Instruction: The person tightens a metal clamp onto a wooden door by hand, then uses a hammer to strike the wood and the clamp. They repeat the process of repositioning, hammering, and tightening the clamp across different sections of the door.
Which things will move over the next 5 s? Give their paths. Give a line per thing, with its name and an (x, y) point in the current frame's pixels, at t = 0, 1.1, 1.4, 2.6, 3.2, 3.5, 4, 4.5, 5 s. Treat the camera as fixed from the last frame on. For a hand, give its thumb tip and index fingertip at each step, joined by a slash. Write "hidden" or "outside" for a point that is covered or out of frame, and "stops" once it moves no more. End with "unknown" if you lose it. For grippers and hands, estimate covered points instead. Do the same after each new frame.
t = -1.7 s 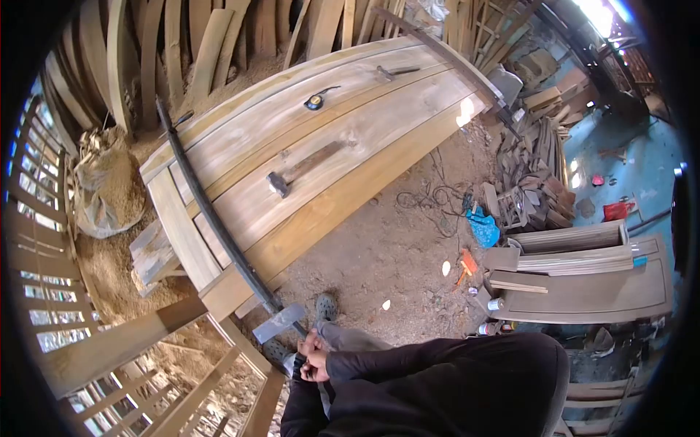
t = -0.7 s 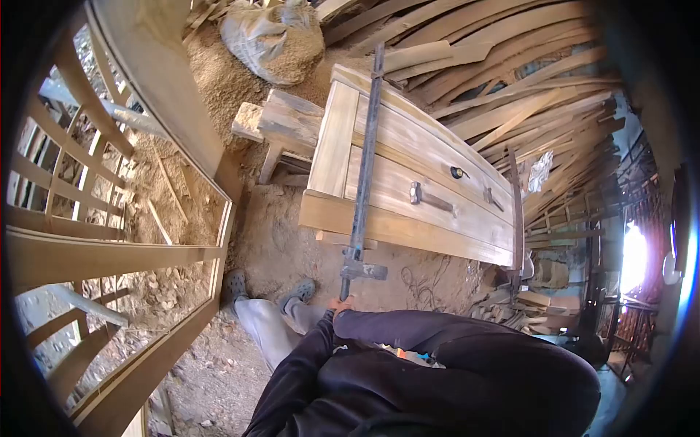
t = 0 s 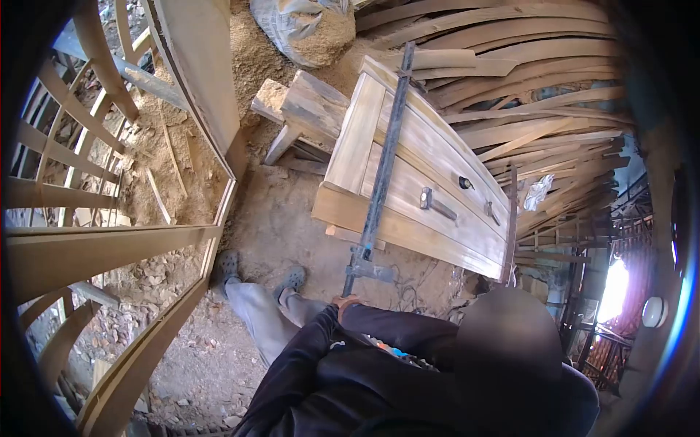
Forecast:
long dark metal bar clamp: (383, 177) (380, 184) (376, 184) (382, 168) (363, 172) (378, 182) (400, 196) (409, 192) (424, 200)
left hand: (351, 291)/(359, 302) (346, 292)/(331, 299) (345, 294)/(331, 299) (346, 290)/(335, 294) (335, 290)/(326, 295) (344, 292)/(332, 299) (334, 295)/(324, 299) (335, 288)/(337, 292) (337, 325)/(351, 328)
right hand: (334, 298)/(340, 302) (369, 315)/(365, 312) (367, 314)/(362, 309) (352, 311)/(349, 306) (325, 303)/(322, 297) (339, 309)/(340, 295) (358, 323)/(355, 316) (359, 327)/(361, 320) (355, 336)/(351, 329)

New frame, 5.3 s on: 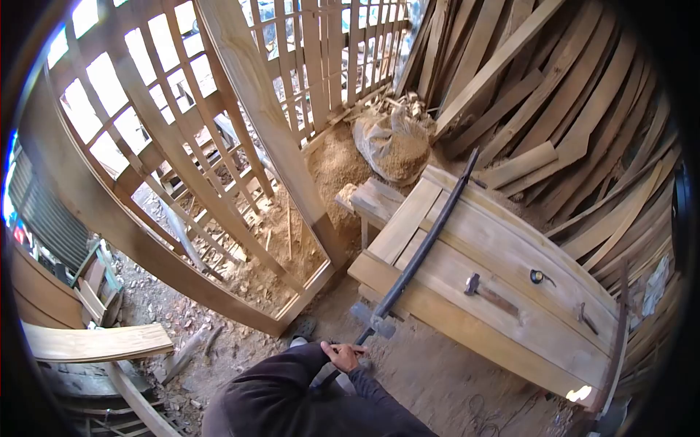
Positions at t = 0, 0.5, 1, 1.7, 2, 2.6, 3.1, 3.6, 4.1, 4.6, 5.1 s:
long dark metal bar clamp: (420, 256) (422, 263) (419, 266) (432, 263) (434, 262) (413, 259) (406, 256) (411, 252) (423, 257) stops
left hand: (321, 344)/(329, 349) (361, 308)/(351, 295) (393, 343)/(397, 332) (395, 344)/(394, 334) (393, 341)/(393, 333) (350, 316)/(348, 314) (364, 342)/(360, 354) (365, 343)/(357, 358) (368, 352)/(364, 362) (366, 354)/(361, 358) (362, 351)/(350, 352)
right hand: (324, 344)/(327, 351) (335, 342)/(332, 355) (327, 351)/(328, 352) (343, 351)/(341, 356) (348, 354)/(346, 361) (341, 351)/(344, 355) (336, 349)/(342, 355) (331, 357)/(345, 360) (351, 370)/(360, 370) (348, 362)/(356, 366) (358, 368)/(362, 370)

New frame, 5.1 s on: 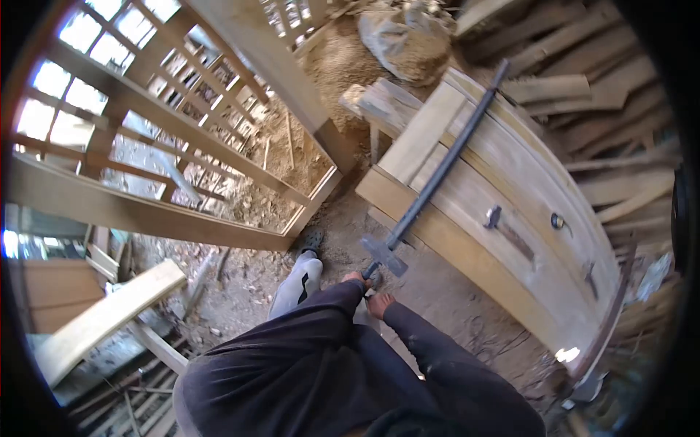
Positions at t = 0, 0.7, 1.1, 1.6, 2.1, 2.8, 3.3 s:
left hand: (371, 281)/(359, 280) (376, 287)/(359, 271) (282, 250)/(281, 251) (333, 284)/(327, 286) (399, 347)/(391, 339) (459, 360)/(458, 351) (515, 390)/(512, 385)
right hand: (367, 301)/(371, 303) (372, 303)/(376, 300) (400, 350)/(401, 352) (331, 381)/(326, 383) (362, 398)/(357, 393) (434, 430)/(429, 427) (407, 412)/(402, 410)

